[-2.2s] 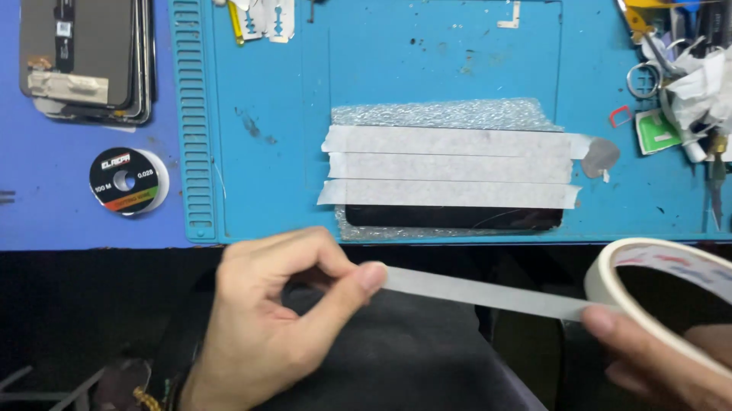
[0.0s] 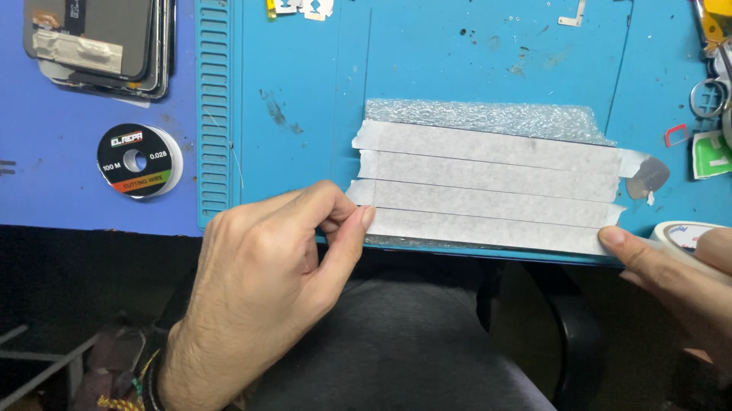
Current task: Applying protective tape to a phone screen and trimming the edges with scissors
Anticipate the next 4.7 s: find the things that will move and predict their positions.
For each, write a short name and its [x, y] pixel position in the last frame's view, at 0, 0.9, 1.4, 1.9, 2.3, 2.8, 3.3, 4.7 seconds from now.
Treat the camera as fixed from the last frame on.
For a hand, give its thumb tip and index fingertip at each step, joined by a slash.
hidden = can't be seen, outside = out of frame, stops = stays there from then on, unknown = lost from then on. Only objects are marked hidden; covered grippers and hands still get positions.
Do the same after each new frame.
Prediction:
white masking tape roll: hidden [627, 214] [638, 219] [649, 224] [696, 230] [718, 238] outside outside
left hand: [365, 211]/[336, 239] [372, 194]/[333, 215] [363, 214]/[336, 218] [456, 295]/[416, 208] [550, 298]/[588, 220] [513, 323]/[455, 188] [644, 236]/[640, 224] outside

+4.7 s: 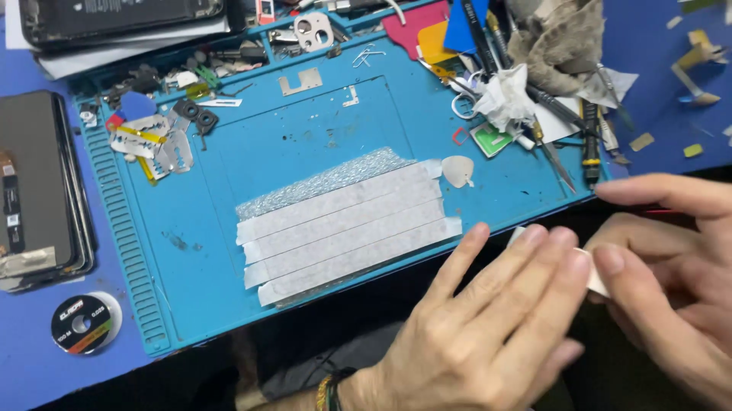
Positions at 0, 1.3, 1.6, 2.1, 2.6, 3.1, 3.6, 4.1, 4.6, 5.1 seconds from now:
tape-covered phone screen: [347, 233] [380, 212] [377, 212] [374, 269] [268, 295] [267, 291] [267, 277] [327, 282] [349, 287] [348, 288]
small metal scissors: hidden hidden hidden hidden hidden hidden [512, 49] [457, 193] [434, 208] [440, 208]
left hand: [571, 353]/[588, 286] [396, 245]/[370, 163] [397, 271]/[363, 180] [416, 294]/[358, 246] [273, 207]/[278, 142] [224, 207]/[278, 170] [243, 201]/[299, 158] [335, 233]/[345, 219] [355, 234]/[353, 203] [362, 238]/[371, 184]
right hand: [619, 256]/[622, 184] [692, 220]/[670, 235] [588, 234]/[577, 228] [483, 197]/[483, 187] [480, 111]/[479, 99] [484, 101]/[488, 102] [490, 79]/[504, 45] [441, 230]/[484, 204] [415, 255]/[449, 214] [414, 258]/[441, 199]

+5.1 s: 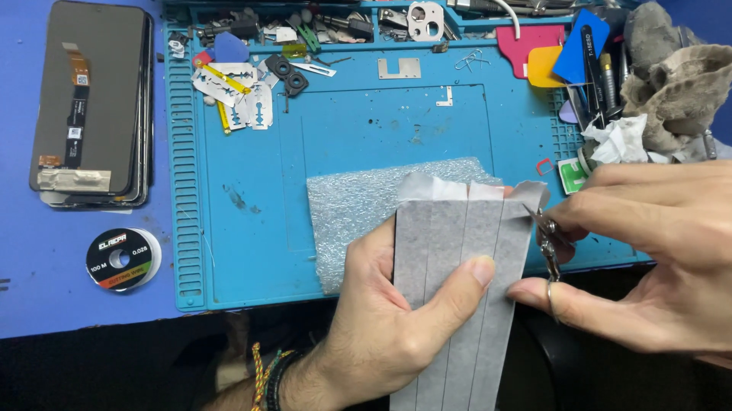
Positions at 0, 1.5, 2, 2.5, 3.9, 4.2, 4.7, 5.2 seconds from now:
tape-covered phone screen: [455, 311] [456, 305] [464, 315] [468, 322] [457, 315] [457, 315] [457, 318] [459, 321]
small metal scissors: [548, 245] [623, 270] [598, 268] [599, 275] [587, 260] [588, 258] [586, 265] [586, 264]
left hand: [487, 262]/[497, 204] [494, 278]/[495, 261] [500, 283]/[486, 283] [508, 295]/[516, 235] [499, 286]/[519, 225] [498, 283]/[518, 227] [497, 288]/[521, 223] [501, 291]/[529, 224]
right hand: [505, 290]/[550, 236] [599, 334]/[592, 249] [575, 332]/[586, 269] [584, 330]/[614, 272] [576, 320]/[579, 271] [583, 308]/[599, 280] [577, 317]/[576, 266] [572, 288]/[575, 247]

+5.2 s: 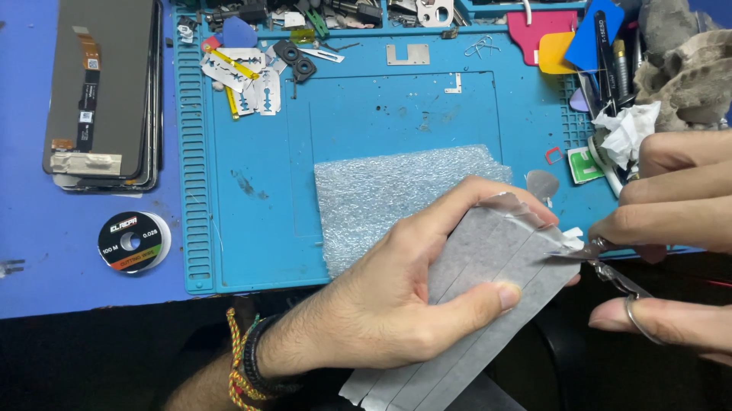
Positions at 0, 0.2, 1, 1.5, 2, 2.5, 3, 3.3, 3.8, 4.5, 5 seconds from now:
tape-covered phone screen: [471, 315] [474, 317] [475, 317] [473, 323] [475, 316] [474, 321] [474, 320] [478, 321] [473, 318] [481, 328] [484, 326]
left hand: [514, 285]/[544, 218] [518, 287]/[551, 220] [517, 289]/[546, 217] [516, 293]/[554, 224] [512, 281]/[540, 212] [514, 288]/[543, 214] [519, 292]/[553, 218] [519, 297]/[562, 222] [515, 291]/[555, 220] [529, 303]/[568, 230] [529, 296]/[561, 223]
right hand: [583, 284]/[587, 242] [585, 302]/[591, 257] [592, 299]/[591, 270] [604, 320]/[597, 272] [597, 306]/[598, 265] [598, 311]/[591, 268] [598, 318]/[590, 273] [590, 295]/[582, 253] [515, 193]/[513, 174] [587, 309]/[577, 260] [586, 305]/[585, 260]

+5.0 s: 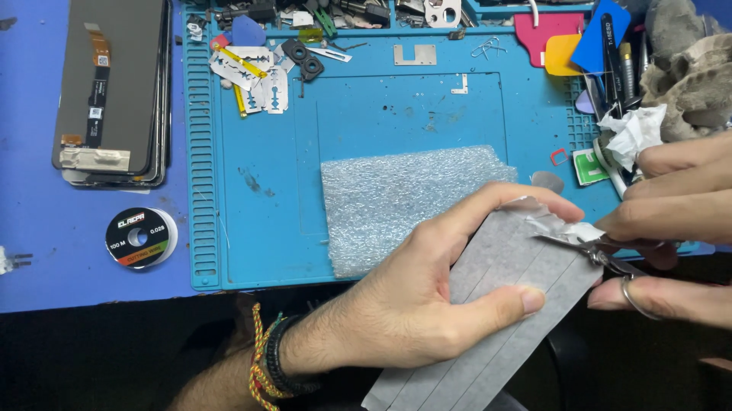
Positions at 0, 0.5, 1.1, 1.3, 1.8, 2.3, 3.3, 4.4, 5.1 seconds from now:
small metal scissors: [599, 253] [635, 258] [608, 261] [605, 259] [604, 262] [609, 248] [603, 255] [608, 251] [592, 246]
left hand: [537, 291]/[571, 219] [541, 298]/[579, 206] [536, 290]/[567, 205] [531, 290]/[566, 201] [532, 291]/[568, 205] [534, 288]/[567, 195] [550, 313]/[580, 184] [549, 304]/[564, 165] [548, 294]/[554, 151]
right hand: [592, 303]/[590, 259] [618, 308]/[640, 263] [602, 308]/[594, 258] [598, 308]/[579, 253] [601, 308]/[586, 262] [608, 296]/[602, 254] [597, 314]/[583, 268] [601, 313]/[591, 245] [582, 312]/[594, 250]

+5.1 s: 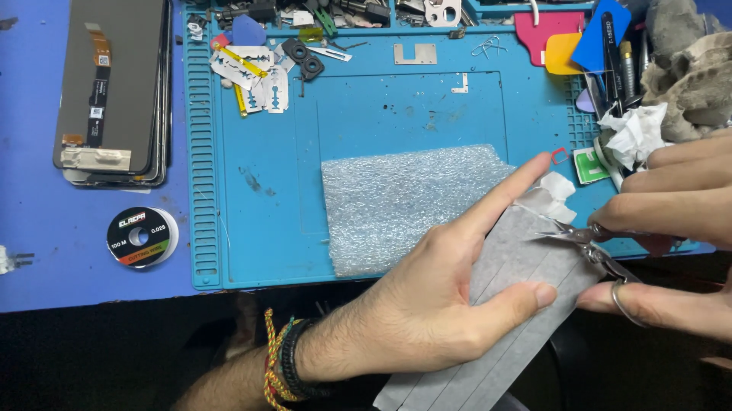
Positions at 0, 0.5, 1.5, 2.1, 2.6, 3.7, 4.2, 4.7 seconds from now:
tape-covered phone screen: [503, 322] [503, 321] [510, 327] [498, 331] [479, 338] [488, 346] [483, 347] [475, 315]
small metal scissors: [591, 243] [600, 246] [586, 241] [599, 255] [604, 266] [602, 273] [608, 274] [648, 244]
left hand: [546, 289]/[553, 147] [547, 293]/[550, 149] [554, 301]/[529, 149] [543, 316]/[520, 147] [533, 326]/[529, 157] [550, 358]/[553, 174] [549, 355]/[549, 174] [524, 304]/[502, 143]
right hand: [581, 309]/[594, 246] [591, 297]/[611, 257] [577, 303]/[602, 258] [591, 300]/[618, 273] [589, 325]/[641, 284] [593, 336]/[604, 285] [598, 324]/[618, 285] unknown

